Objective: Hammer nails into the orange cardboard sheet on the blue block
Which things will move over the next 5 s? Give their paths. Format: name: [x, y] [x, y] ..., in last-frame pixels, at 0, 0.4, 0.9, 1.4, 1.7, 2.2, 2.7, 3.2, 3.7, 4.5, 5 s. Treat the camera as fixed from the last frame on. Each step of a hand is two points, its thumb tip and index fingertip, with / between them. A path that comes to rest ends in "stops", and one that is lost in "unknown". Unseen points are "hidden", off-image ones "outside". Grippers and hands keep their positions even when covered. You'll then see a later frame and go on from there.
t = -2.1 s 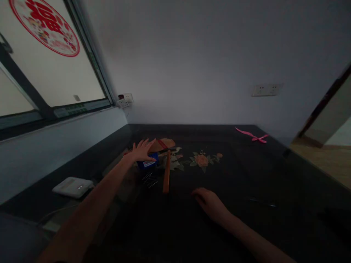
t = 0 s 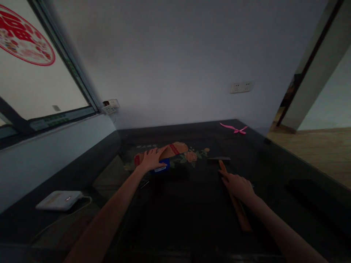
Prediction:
wooden-handled hammer: [228, 184] [232, 192] [233, 195] [234, 196] [233, 198] [234, 197] [237, 198] stops
orange cardboard sheet: [162, 153] [194, 166] [195, 168] stops
blue block: [160, 167] [189, 183] stops
bunch of metal nails: [144, 183] [144, 183] hidden hidden hidden hidden hidden [189, 213] [193, 210] [186, 206] [186, 206]
left hand: [165, 165]/[165, 147] [195, 183]/[197, 159] [147, 158]/[150, 153] [149, 186]/[154, 176] [149, 201]/[160, 188] [189, 226]/[205, 216] [197, 215]/[208, 204] [193, 208]/[201, 206] [193, 206]/[200, 203] [206, 259]/[211, 257] [207, 257]/[211, 255]
right hand: [223, 182]/[224, 177] [224, 184]/[225, 180] [224, 186]/[227, 184] [225, 185]/[228, 184] stops

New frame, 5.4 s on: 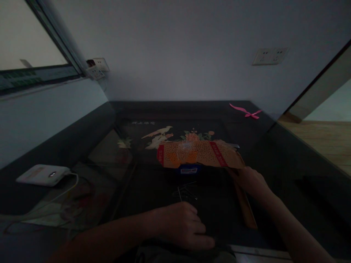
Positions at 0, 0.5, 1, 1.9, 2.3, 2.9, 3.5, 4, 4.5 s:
left hand: [205, 242]/[211, 241] [206, 242]/[209, 239] [205, 242]/[210, 241] [205, 243]/[211, 242] [205, 242]/[209, 241] [205, 239]/[208, 238] [206, 240]/[209, 237] [205, 238]/[208, 236] [200, 220]/[204, 217]

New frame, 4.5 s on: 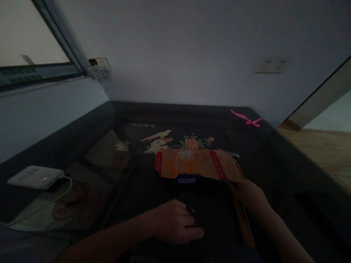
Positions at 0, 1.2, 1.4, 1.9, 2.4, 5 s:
wooden-handled hammer: [237, 199] [237, 199] [237, 199] [237, 200] [237, 200] [232, 174]
single metal nail: hidden hidden hidden [179, 195] [167, 168] [173, 164]
left hand: [196, 235]/[201, 232] [173, 201]/[170, 204] [172, 202]/[169, 205] [174, 207]/[175, 208] [167, 164]/[167, 167] [171, 164]/[172, 163]
right hand: [228, 180]/[231, 185] [233, 185]/[232, 188] [232, 184]/[232, 188] [232, 184]/[233, 188] [232, 183]/[232, 188] [251, 216]/[240, 180]

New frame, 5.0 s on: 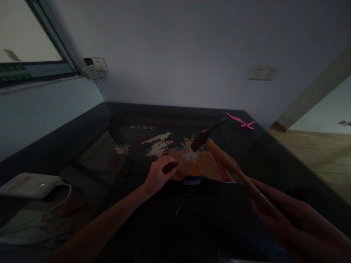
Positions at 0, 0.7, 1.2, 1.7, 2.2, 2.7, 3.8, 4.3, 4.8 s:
wooden-handled hammer: [239, 175] [244, 170] [219, 184] [222, 182] [217, 186] [219, 184] [223, 183] [220, 187] [223, 186]
right hand: [259, 213]/[245, 181] [243, 184]/[237, 162] [235, 209]/[219, 181] [235, 209]/[222, 181] [235, 211]/[217, 182] [234, 211]/[217, 181] [237, 209]/[219, 181] [237, 213]/[220, 184] [240, 213]/[225, 183]

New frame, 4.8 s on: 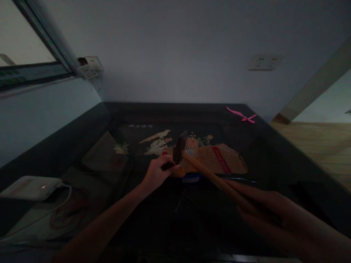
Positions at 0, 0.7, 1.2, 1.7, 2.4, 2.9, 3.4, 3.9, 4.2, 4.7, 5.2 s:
wooden-handled hammer: [220, 183] [218, 185] [225, 182] [224, 180] [222, 182] [220, 187] [229, 183] [234, 187] [233, 187] [229, 186] [223, 183]
right hand: [238, 211]/[222, 180] [236, 212]/[219, 180] [241, 210]/[224, 179] [238, 207]/[223, 179] [236, 210]/[222, 180] [238, 214]/[222, 184] [241, 211]/[229, 183] [247, 215]/[235, 186] [246, 214]/[234, 186] [241, 213]/[229, 185] [235, 207]/[222, 180]

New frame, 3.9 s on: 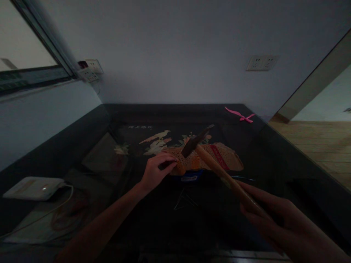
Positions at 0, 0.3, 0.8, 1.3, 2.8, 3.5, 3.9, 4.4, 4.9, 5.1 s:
wooden-handled hammer: [230, 183] [229, 183] [225, 182] [220, 179] [218, 179] [221, 182] [219, 185] [236, 186] [240, 190] [242, 194]
right hand: [242, 208]/[232, 182] [241, 207]/[230, 182] [237, 207]/[226, 182] [231, 201]/[219, 177] [232, 204]/[220, 180] [235, 207]/[224, 181] [234, 209]/[223, 183] [247, 213]/[238, 189] [251, 222]/[241, 197] [254, 228]/[245, 202]

